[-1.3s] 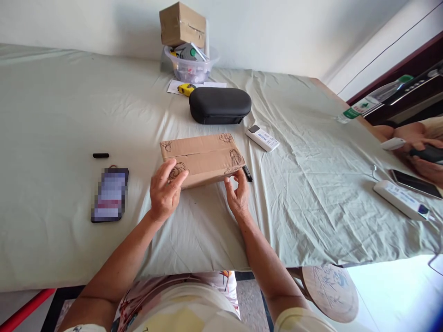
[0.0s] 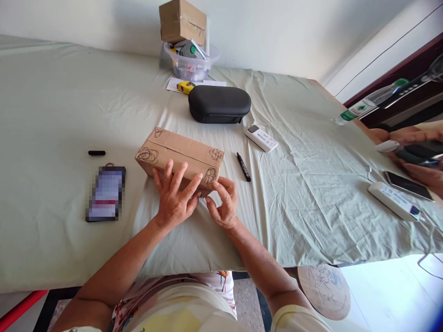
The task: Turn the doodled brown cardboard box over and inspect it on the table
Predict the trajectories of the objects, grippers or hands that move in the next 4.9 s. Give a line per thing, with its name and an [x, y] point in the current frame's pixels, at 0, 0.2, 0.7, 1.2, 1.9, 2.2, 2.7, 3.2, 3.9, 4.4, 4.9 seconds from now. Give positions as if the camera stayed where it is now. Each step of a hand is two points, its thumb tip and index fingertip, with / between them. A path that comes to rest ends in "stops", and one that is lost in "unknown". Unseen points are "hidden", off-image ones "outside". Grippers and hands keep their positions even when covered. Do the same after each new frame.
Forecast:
doodled brown cardboard box: [181, 160] [180, 157] [187, 160] [193, 154] [214, 165] [209, 161] [209, 161] [207, 161] [198, 156] [201, 154] [201, 157]
left hand: [198, 189]/[202, 175] [203, 194]/[200, 177] [208, 204]/[197, 190] [188, 192]/[192, 181] [210, 204]/[193, 173] [200, 193]/[179, 163] [198, 192]/[179, 159] [185, 185]/[173, 155] [166, 179]/[154, 149] [177, 181]/[150, 150] [183, 180]/[176, 161]
right hand: [209, 196]/[212, 181] [205, 200]/[206, 185] [219, 188]/[223, 172] [222, 179]/[217, 183] [192, 204]/[184, 193] [201, 203]/[194, 198] [207, 194]/[214, 177] [232, 175]/[240, 161] [226, 176]/[231, 166] [239, 176]/[236, 172] [237, 175]/[236, 171]

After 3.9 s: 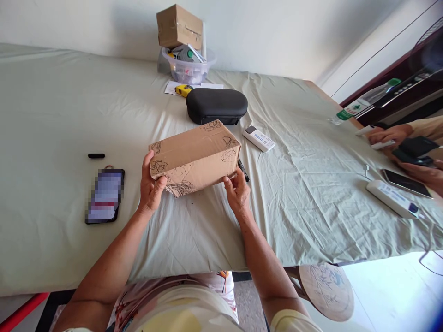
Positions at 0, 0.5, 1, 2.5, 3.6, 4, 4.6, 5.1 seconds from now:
left hand: [164, 180]/[152, 150] [175, 182]/[148, 152] [181, 180]/[173, 162] [169, 175]/[161, 169] [174, 178]/[174, 166] [185, 183]/[189, 169] [185, 183]/[194, 171] [180, 182]/[182, 167]
right hand: [224, 176]/[229, 166] [236, 176]/[233, 172] [234, 175]/[234, 171] [213, 184]/[213, 184] [234, 180]/[236, 174] [228, 183]/[235, 173] [203, 186]/[201, 171] [224, 180]/[225, 164]

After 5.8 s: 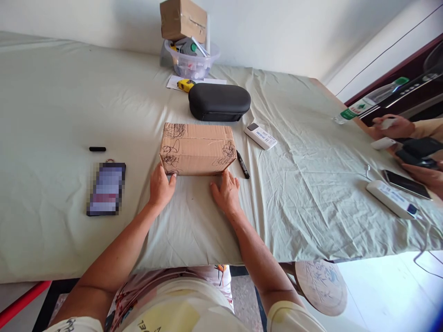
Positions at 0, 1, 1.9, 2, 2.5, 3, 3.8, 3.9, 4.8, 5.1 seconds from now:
black marker pen: [242, 164] [242, 166] [233, 175] [209, 184] [181, 186] [232, 169] [237, 166] stops
smartphone with lit screen and ring holder: [107, 189] [107, 189] [107, 189] [107, 189] [107, 189] [107, 189] [107, 189] [107, 189] [127, 188] [169, 190]
left hand: [174, 173]/[166, 163] [174, 176]/[169, 167] [179, 166]/[170, 144] [179, 165]/[172, 145] [180, 166]/[171, 145] [181, 169]/[168, 145] [114, 167]/[98, 151] [97, 177]/[83, 168] [139, 198]/[115, 195] [183, 201]/[155, 192]
right hand: [214, 183]/[222, 163] [237, 175]/[237, 167] [233, 182]/[234, 177] [214, 191]/[213, 186] [189, 194]/[183, 186] [228, 182]/[228, 168] [228, 173]/[230, 165] [231, 171]/[234, 161] [210, 185]/[206, 174] [180, 228]/[174, 208]

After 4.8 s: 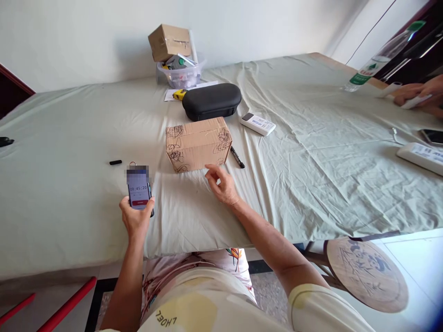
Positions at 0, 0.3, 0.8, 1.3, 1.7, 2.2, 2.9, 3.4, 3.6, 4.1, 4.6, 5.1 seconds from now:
doodled brown cardboard box: [198, 144] [198, 144] [198, 144] [198, 144] [198, 144] [198, 145] [188, 143] [182, 150] [184, 149] [189, 149] [179, 151] [185, 145]
smartphone with lit screen and ring holder: [139, 188] [171, 182] [180, 181] [139, 181] [134, 186] [132, 191] stops
left hand: [151, 197]/[133, 197] [186, 193]/[162, 188] [196, 190]/[168, 186] [149, 191]/[128, 187] [146, 191]/[125, 188] [187, 180]/[178, 167] [177, 172]/[168, 162] [190, 176]/[179, 160] [195, 181]/[192, 167] [181, 174]/[185, 164] [183, 177]/[173, 160] [186, 177]/[187, 165]
right hand: [209, 175]/[203, 167] [187, 218]/[181, 202] [188, 207]/[189, 204] [208, 178]/[203, 175] [230, 162]/[232, 154] [222, 172]/[226, 151] [225, 164]/[226, 153] [199, 186]/[193, 170] [198, 187]/[190, 171] [221, 163]/[221, 162] [197, 188]/[192, 184] [200, 183]/[196, 182]

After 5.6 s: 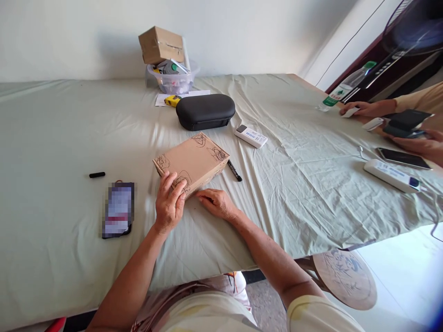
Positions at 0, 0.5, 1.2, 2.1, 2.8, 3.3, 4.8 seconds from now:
doodled brown cardboard box: [191, 162] [191, 163] [190, 161] [194, 163] [182, 166] [186, 167] [189, 163]
left hand: [182, 194]/[185, 182] [181, 193]/[184, 181] [181, 194]/[185, 182] [183, 194]/[189, 185] [178, 188]/[173, 175] [193, 198]/[185, 181] [182, 192]/[180, 183]
right hand: [199, 197]/[194, 197] [198, 199]/[193, 198] [198, 200]/[193, 200] [203, 190]/[200, 173] [204, 194]/[206, 199] [199, 203]/[196, 201] [220, 179]/[215, 180]

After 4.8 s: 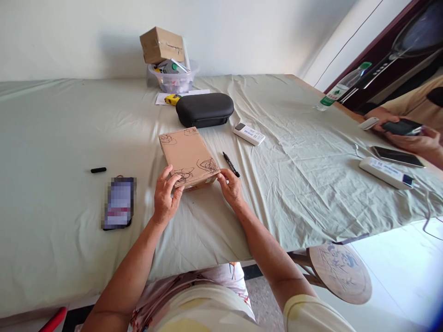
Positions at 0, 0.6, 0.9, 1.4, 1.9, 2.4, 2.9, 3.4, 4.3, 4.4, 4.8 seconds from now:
left hand: [181, 186]/[180, 177] [175, 183]/[177, 176] [179, 183]/[165, 165] [186, 187]/[171, 175] [180, 185]/[167, 176] [165, 187]/[162, 179] [190, 189]/[180, 172] [194, 187]/[188, 176] [177, 188]/[187, 188] [173, 186]/[183, 186] [166, 182]/[173, 179]
right hand: [218, 173]/[213, 175] [206, 181]/[210, 180] [208, 182]/[210, 181] [194, 186]/[209, 181] [202, 185]/[208, 184] [197, 193]/[201, 196] [195, 193]/[200, 196] [200, 190]/[197, 188] [219, 173]/[213, 164] [224, 170]/[219, 162] [226, 170]/[222, 165]

